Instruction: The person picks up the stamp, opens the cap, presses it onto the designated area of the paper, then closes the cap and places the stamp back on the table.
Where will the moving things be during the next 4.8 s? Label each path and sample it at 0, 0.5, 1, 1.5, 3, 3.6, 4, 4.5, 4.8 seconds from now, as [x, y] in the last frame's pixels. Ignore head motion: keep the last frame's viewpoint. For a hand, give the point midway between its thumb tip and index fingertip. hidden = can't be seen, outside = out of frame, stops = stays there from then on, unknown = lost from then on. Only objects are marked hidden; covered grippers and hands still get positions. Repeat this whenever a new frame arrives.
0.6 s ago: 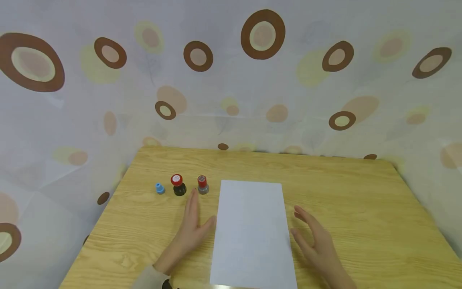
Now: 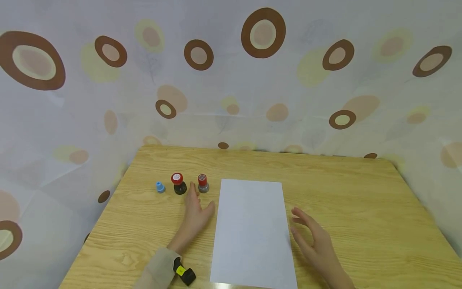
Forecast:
red and gray stamp: [203, 182] [203, 182] [203, 184] [199, 196] [244, 247] [246, 244] [248, 245] [257, 231] [266, 221]
left hand: [209, 190] [209, 181] [212, 183] [211, 196] [253, 244] [255, 247] [254, 250] [253, 254] [255, 255]
right hand: [296, 216] [296, 217] [296, 218] [294, 217] [244, 244] [248, 238] [249, 239] [261, 224] [271, 213]

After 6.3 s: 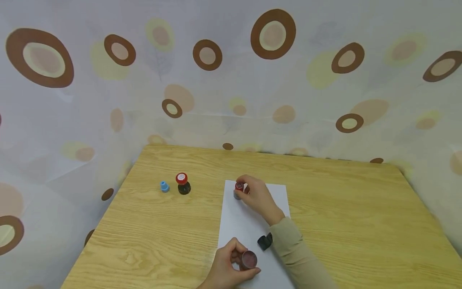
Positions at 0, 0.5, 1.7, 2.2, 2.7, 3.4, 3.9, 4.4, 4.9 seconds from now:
red and gray stamp: [239, 190] [239, 191] [239, 191] [238, 191] [239, 191] [239, 191] [239, 191] [246, 183] [249, 211]
right hand: [242, 184] [241, 187] [242, 188] [241, 188] [242, 188] [242, 188] [243, 190] [250, 183] [254, 209]

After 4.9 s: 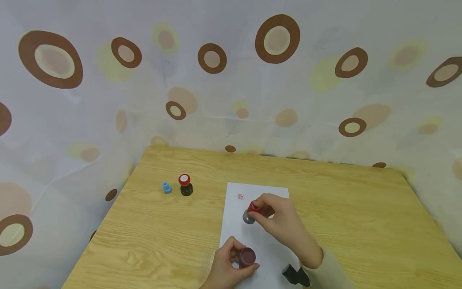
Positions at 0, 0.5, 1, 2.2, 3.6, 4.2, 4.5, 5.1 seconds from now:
red and gray stamp: [251, 213] [245, 240] [244, 245] [243, 247] [272, 229] [343, 201] [347, 205] [347, 205]
left hand: [257, 253] [252, 247] [251, 246] [249, 247] [255, 247] [255, 249] [255, 248] [225, 217]
right hand: [256, 210] [250, 236] [248, 241] [246, 246] [274, 221] [343, 193] [349, 196] [349, 196]

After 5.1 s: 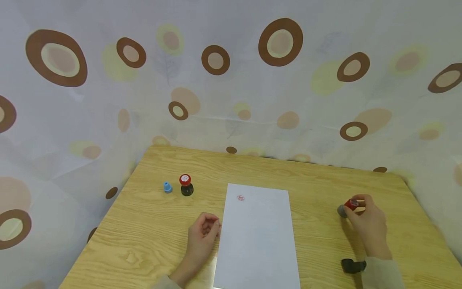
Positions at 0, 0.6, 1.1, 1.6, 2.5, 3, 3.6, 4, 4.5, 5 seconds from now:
red and black stamp: [186, 185] [186, 185] [186, 185] [189, 186] [196, 194] [212, 205] [249, 247] [252, 249] [258, 245] [271, 217]
left hand: [225, 218] [198, 195] [194, 190] [198, 187] [206, 198] [220, 209] [252, 249] [256, 249] [217, 205] [204, 195]
right hand: [349, 200] [358, 191] [322, 200] [295, 215] [282, 223] [275, 225] [247, 241] [249, 242] [255, 238] [270, 211]

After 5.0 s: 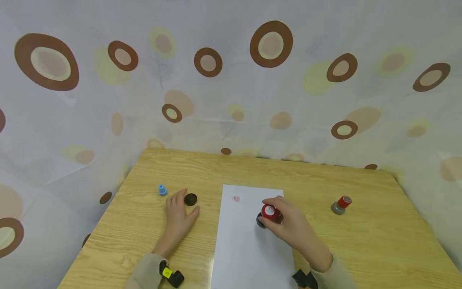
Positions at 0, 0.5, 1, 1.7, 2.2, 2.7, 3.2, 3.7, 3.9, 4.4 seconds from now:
red and black stamp: [266, 216] [260, 192] [255, 194] stops
black round stamp cap: [191, 199] [191, 201] [193, 203] [194, 202] [194, 203] [195, 202] [222, 229] [242, 263] stops
left hand: [200, 196] [200, 196] [202, 197] [202, 197] [203, 198] [205, 199] [230, 227] [250, 258] stops
right hand: [265, 210] [259, 186] [255, 187] stops

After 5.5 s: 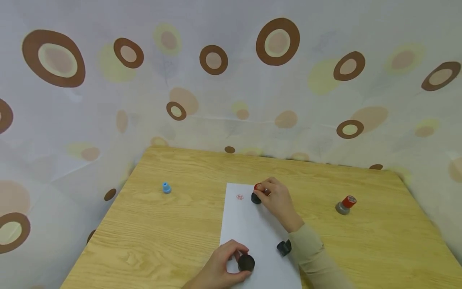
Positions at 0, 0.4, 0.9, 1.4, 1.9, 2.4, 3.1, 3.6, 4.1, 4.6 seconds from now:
red and black stamp: [258, 193] [259, 192] [257, 208] [246, 242] stops
black round stamp cap: [246, 263] [246, 262] [241, 248] [241, 251] [240, 252] hidden hidden hidden hidden hidden
left hand: [255, 257] [253, 254] [245, 237] [244, 236] [244, 239] [247, 244] stops
right hand: [261, 190] [263, 187] [263, 205] [251, 239] [250, 241] [250, 235] stops

